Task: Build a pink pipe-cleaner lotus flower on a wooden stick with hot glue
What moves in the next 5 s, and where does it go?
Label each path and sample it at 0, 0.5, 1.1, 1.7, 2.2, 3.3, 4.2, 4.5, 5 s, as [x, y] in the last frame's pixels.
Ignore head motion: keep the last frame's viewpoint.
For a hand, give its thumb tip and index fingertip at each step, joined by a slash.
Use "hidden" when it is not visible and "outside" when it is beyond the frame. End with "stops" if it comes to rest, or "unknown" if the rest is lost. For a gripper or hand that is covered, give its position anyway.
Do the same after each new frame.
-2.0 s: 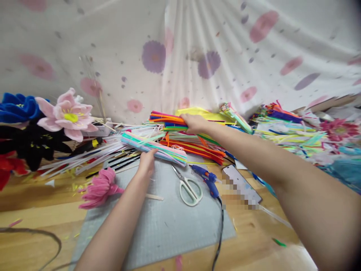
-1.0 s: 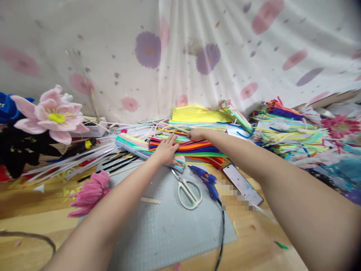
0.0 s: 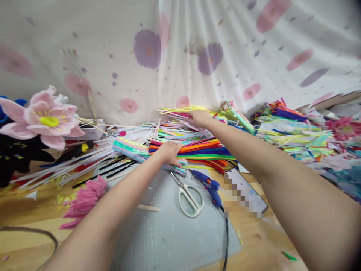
bright multicolored pipe-cleaner bundle: [188, 148] [183, 148] [186, 149] [188, 142] [190, 148] [195, 114] [193, 115] [196, 114] [196, 114]
pastel pipe-cleaner bundle: [149, 157] [149, 157] [149, 157] [149, 157] [149, 157] [149, 157] [163, 145] [179, 135] [184, 125]
loose bunch of pink, yellow and white pipe cleaners: [185, 114] [190, 114] [191, 116] [185, 115] [180, 130] hidden hidden hidden hidden
left hand: [183, 168]/[180, 149] [183, 168]/[180, 149] [181, 168]/[180, 148] [185, 162]/[193, 143] [200, 153]/[206, 129] [186, 138]/[196, 134] [184, 125]/[188, 126] [184, 126]/[184, 125] [183, 143]/[195, 132]
right hand: [189, 120]/[188, 119] [189, 130]/[187, 123] [195, 124]/[195, 116] [189, 123]/[187, 115] [197, 143]/[192, 137] [205, 117]/[196, 115] [173, 151]/[166, 137] [200, 134]/[194, 119] [204, 122]/[202, 114]

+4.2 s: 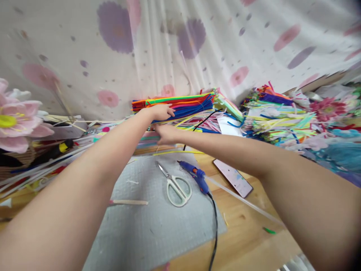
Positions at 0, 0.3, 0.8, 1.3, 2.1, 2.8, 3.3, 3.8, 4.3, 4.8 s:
pastel pipe-cleaner bundle: [148, 139] [165, 127] [169, 116] [176, 105] [172, 93] [171, 95] [171, 95] [171, 96] [170, 97] [172, 108]
left hand: [169, 116]/[174, 116] [169, 118]/[170, 116] [170, 135]/[181, 122] [172, 122]/[182, 108] [176, 103]/[179, 89] [174, 105]/[178, 90] [174, 106]/[178, 91] [173, 107]/[177, 91] [173, 109]/[176, 93] [174, 123]/[178, 106]
right hand: [159, 143]/[151, 131] [186, 125]/[180, 109] [190, 111]/[188, 103] [188, 128]/[181, 119] [191, 141]/[183, 132] [197, 137]/[197, 129] [198, 139]/[194, 129] [216, 120]/[217, 120] [234, 110]/[239, 117] unknown

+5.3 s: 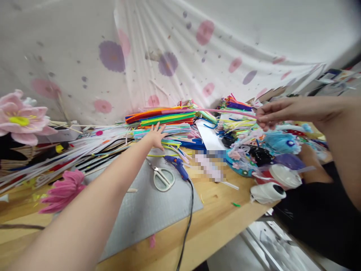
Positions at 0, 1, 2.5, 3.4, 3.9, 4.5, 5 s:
pastel pipe-cleaner bundle: [160, 132] [162, 133] [166, 115] [158, 105] [157, 114] [164, 125] [160, 132]
single pink pipe cleaner: [231, 113] [179, 106] [104, 170] [107, 169] [109, 172] stops
left hand: [164, 151]/[169, 135] [169, 137]/[168, 138] [109, 162]/[113, 164] [113, 162]/[115, 164] [112, 162]/[117, 164] [110, 163]/[115, 164] [108, 163]/[111, 162]
right hand: [254, 120]/[259, 122] [200, 124]/[206, 126] [163, 121]/[157, 109] [163, 113]/[158, 98] [164, 119]/[156, 109] [166, 134]/[158, 116] [159, 137]/[158, 130]

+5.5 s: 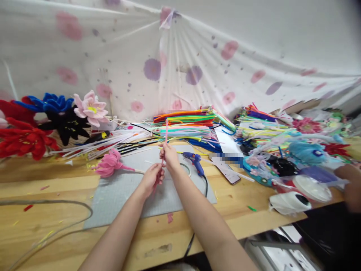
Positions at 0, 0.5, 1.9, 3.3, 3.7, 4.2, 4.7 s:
single pink pipe cleaner: [165, 149] [164, 172] [152, 188] [159, 184] [163, 185] [158, 226] [158, 226]
pink pipe-cleaner lotus on a wooden stick: [112, 164] [112, 164] [126, 146] [130, 147] [117, 146] [121, 147] [122, 145]
single yellow pipe cleaner: [182, 153] [182, 153] [182, 153] [182, 153] [182, 153] [182, 153] [182, 141]
left hand: [164, 163]/[163, 167] [128, 172]/[130, 172] [130, 162]/[137, 161] [142, 169]/[142, 165] [135, 167]/[133, 162] [139, 166]/[137, 161] [139, 165]/[137, 160]
right hand: [162, 141]/[159, 146] [159, 164]/[158, 166] [154, 172]/[150, 174] [156, 169]/[155, 170] [160, 169]/[158, 164] [204, 162]/[202, 162] [193, 150]/[189, 142]

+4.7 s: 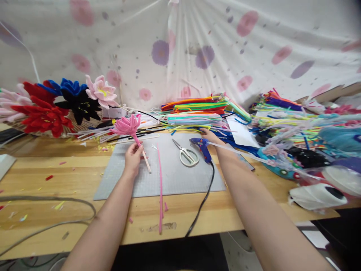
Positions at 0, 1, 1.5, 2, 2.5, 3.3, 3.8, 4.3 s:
pink pipe-cleaner lotus on a wooden stick: [129, 128] [119, 139] [119, 141] [122, 142] [126, 144] stops
blue hot glue gun: [201, 146] [206, 138] [192, 138] [177, 147] [176, 147] stops
left hand: [145, 146]/[143, 142] [140, 149]/[138, 144] [132, 143]/[130, 144] [141, 144]/[139, 143] [144, 146]/[141, 139] stops
right hand: [201, 138]/[198, 130] [198, 143]/[199, 143] [186, 140]/[186, 144] [173, 150]/[175, 156] [172, 152]/[174, 157] [169, 153]/[172, 159] stops

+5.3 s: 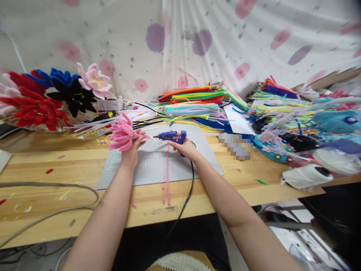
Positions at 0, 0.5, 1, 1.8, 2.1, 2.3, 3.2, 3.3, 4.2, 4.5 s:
single pink pipe cleaner: [168, 171] [168, 171] [168, 171] [168, 171] [177, 167] [177, 148] [165, 123] [167, 122] [166, 120] [165, 119]
pink pipe-cleaner lotus on a wooden stick: [125, 134] [124, 134] [119, 126] [132, 124] [134, 122] [137, 123] [145, 124] [143, 124] [146, 122] [147, 123]
blue hot glue gun: [173, 137] [171, 138] [199, 127] [191, 136] stops
left hand: [143, 136]/[140, 129] [143, 136]/[141, 129] [136, 132]/[136, 129] [141, 134]/[142, 133] [138, 134]/[142, 133] [139, 134]/[143, 134] [149, 143]/[150, 140] [148, 142]/[150, 139] stops
right hand: [169, 142]/[172, 147] [168, 142]/[172, 147] [195, 131]/[197, 134] [171, 148]/[176, 145] [167, 143]/[168, 137] [169, 134]/[166, 134] [151, 148]/[150, 148] [154, 148]/[152, 149] [150, 144]/[150, 143] [150, 143]/[149, 143]

